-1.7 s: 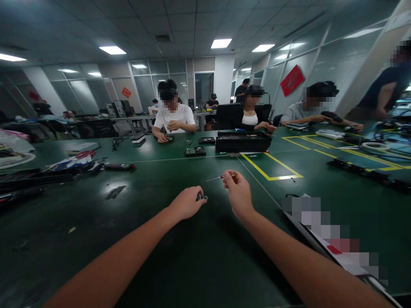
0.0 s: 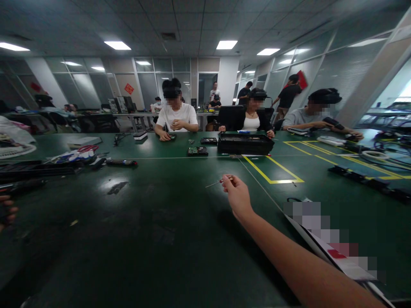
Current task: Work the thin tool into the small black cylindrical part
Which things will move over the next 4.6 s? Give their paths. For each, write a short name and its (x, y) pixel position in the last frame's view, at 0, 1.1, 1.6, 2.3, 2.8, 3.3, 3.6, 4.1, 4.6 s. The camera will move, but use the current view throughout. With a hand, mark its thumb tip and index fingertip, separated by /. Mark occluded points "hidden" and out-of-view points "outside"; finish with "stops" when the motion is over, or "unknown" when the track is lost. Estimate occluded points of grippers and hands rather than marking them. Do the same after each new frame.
thin screwdriver with red handle: (217, 182) (216, 183) (217, 184) (214, 193) (215, 187) (206, 189) stops
small black cylindrical part: hidden hidden hidden (105, 178) (190, 194) stops
right hand: (223, 176)/(221, 178) (222, 177)/(220, 179) (222, 177)/(220, 179) (218, 178)/(219, 188) (224, 176)/(220, 178) (214, 183)/(211, 184) (214, 183)/(212, 188) (218, 178)/(222, 198) (213, 182)/(219, 198)

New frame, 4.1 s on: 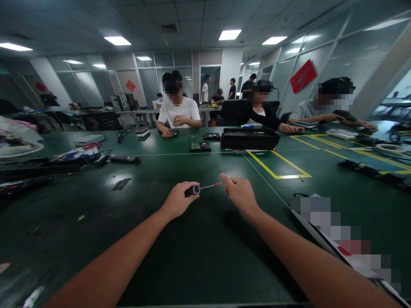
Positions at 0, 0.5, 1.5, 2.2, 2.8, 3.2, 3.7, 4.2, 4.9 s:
right hand: (221, 174)/(226, 194) (217, 178)/(223, 194) (214, 185)/(209, 178) (218, 182)/(214, 179) (223, 173)/(221, 179) (218, 176)/(217, 184) (217, 181)/(212, 181) (216, 180)/(217, 180) (222, 174)/(220, 180)

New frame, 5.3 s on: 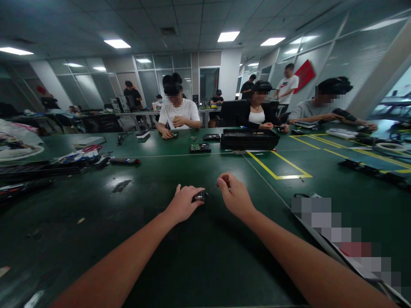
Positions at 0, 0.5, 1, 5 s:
thin screwdriver with red handle: (215, 187) (222, 178) (224, 178) hidden
small black cylindrical part: (200, 197) (192, 185) (207, 193) (56, 196)
left hand: (202, 202)/(205, 190) (197, 188)/(197, 180) (215, 198)/(209, 192) (55, 187)/(64, 189)
right hand: (219, 179)/(218, 183) (229, 173)/(226, 176) (230, 172)/(227, 175) (220, 178)/(217, 178)

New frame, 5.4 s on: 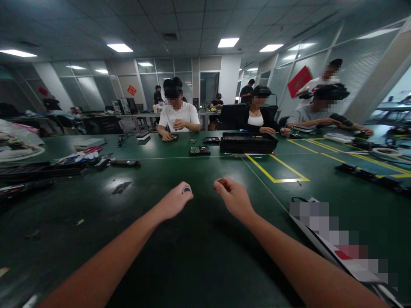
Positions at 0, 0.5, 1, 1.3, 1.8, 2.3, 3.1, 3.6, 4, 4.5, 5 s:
small black cylindrical part: (186, 190) (197, 196) (197, 196) (195, 195) (196, 197) (198, 200) (194, 194) stops
left hand: (190, 194)/(191, 194) (201, 201)/(203, 192) (202, 201)/(203, 192) (200, 200)/(201, 190) (201, 202)/(202, 191) (204, 205)/(205, 197) (200, 200)/(200, 191) stops
right hand: (216, 183)/(214, 186) (219, 183)/(217, 182) (218, 182)/(216, 182) (215, 183)/(219, 191) (219, 178)/(227, 197) (217, 187)/(213, 188) (217, 182)/(211, 184) (226, 175)/(223, 181) (220, 178)/(217, 182) (217, 184)/(214, 184) (218, 183)/(213, 182)

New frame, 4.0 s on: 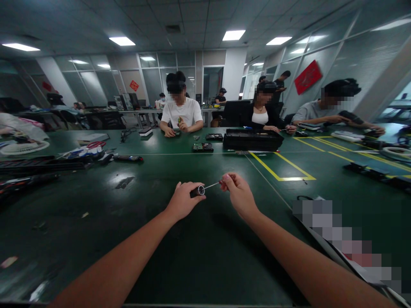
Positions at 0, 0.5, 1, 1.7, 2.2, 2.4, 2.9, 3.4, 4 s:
thin screwdriver with red handle: (215, 184) (213, 186) (213, 188) (214, 187) (212, 185) (220, 186) (231, 173) (235, 168) (236, 169)
small black cylindrical part: (199, 191) (197, 191) (197, 191) (197, 191) (197, 191) (199, 191) (198, 191) (220, 190) (211, 186)
small round metal-rimmed cap: hidden hidden hidden (200, 191) (200, 190) (203, 190) (225, 194) (225, 194) hidden
left hand: (204, 196)/(205, 186) (202, 196)/(203, 186) (202, 196)/(203, 186) (202, 196)/(203, 186) (202, 196)/(203, 186) (203, 197)/(205, 186) (202, 196)/(203, 188) (225, 198)/(223, 190) (217, 191)/(214, 189)
right hand: (223, 174)/(221, 179) (221, 180)/(218, 180) (222, 179)/(216, 179) (221, 180)/(218, 179) (219, 179)/(219, 179) (230, 173)/(227, 180) (235, 171)/(232, 169) (239, 169)/(236, 166) (239, 169)/(236, 167)

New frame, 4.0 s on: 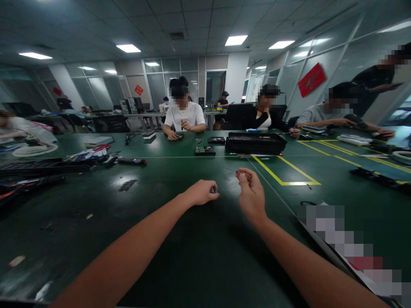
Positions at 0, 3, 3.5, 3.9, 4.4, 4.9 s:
thin screwdriver with red handle: (238, 174) (227, 177) (226, 177) (225, 183) (223, 189) (212, 190)
small black cylindrical part: (213, 190) hidden hidden (101, 178) (175, 183) (195, 195)
right hand: (241, 173)/(238, 171) (234, 176)/(231, 175) (233, 176)/(230, 175) (230, 176)/(226, 180) (228, 178)/(225, 186) (222, 184)/(218, 184)

